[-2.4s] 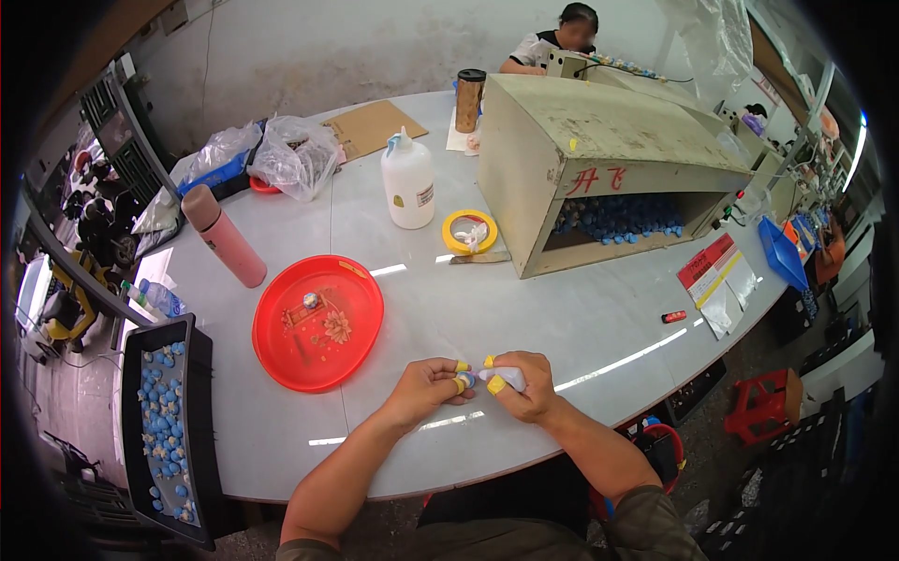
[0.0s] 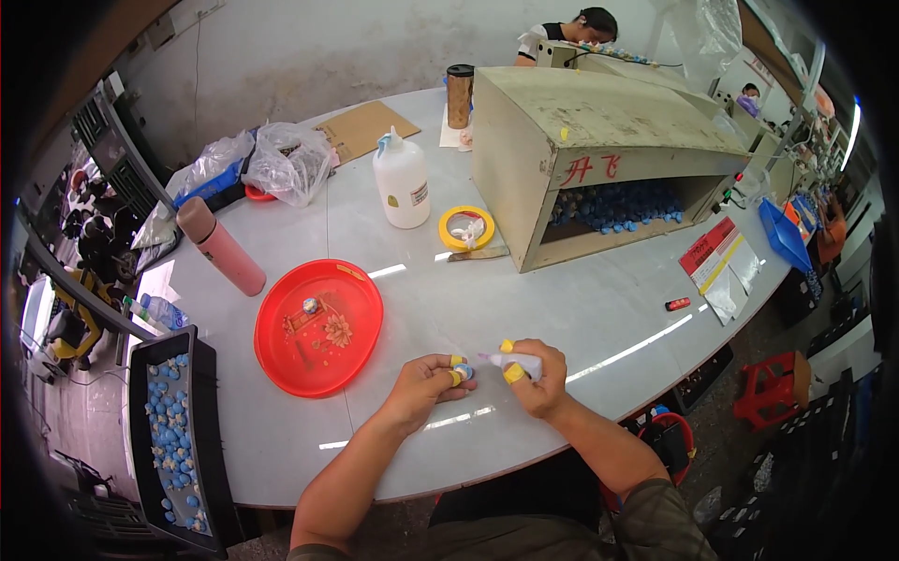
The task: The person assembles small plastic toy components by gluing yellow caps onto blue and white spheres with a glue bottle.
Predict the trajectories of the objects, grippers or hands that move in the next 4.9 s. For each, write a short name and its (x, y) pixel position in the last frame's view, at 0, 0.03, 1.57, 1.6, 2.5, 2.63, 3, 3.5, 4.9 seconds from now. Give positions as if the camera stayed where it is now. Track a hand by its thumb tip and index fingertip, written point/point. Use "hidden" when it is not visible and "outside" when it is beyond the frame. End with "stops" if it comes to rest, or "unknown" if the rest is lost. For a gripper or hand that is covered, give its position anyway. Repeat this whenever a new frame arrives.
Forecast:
blue and white toy sphere: (465, 372) (464, 371) (453, 365) (452, 363) (452, 349) (452, 350) (459, 351) (459, 355) (459, 368)
left hand: (458, 371)/(465, 363) (457, 370)/(464, 362) (455, 368)/(454, 357) (455, 366)/(454, 355) (453, 353)/(448, 342) (451, 351)/(448, 342) (447, 348)/(450, 342) (452, 353)/(456, 346) (453, 353)/(459, 356)
right hand: (505, 367)/(510, 352) (509, 361)/(515, 346) (608, 241)/(609, 227) (604, 245)/(606, 232) (471, 349)/(465, 337) (470, 352)/(465, 338) (473, 354)/(468, 333) (477, 353)/(471, 340) (466, 352)/(475, 360)

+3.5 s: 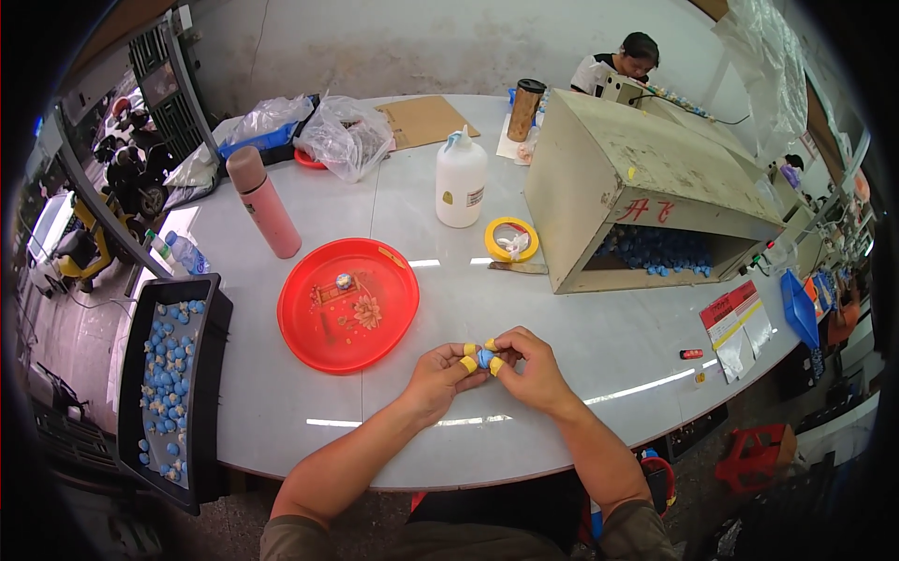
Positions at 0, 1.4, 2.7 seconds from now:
right hand: (499, 361)/(497, 347) (489, 358)/(495, 367) (493, 361)/(498, 374)

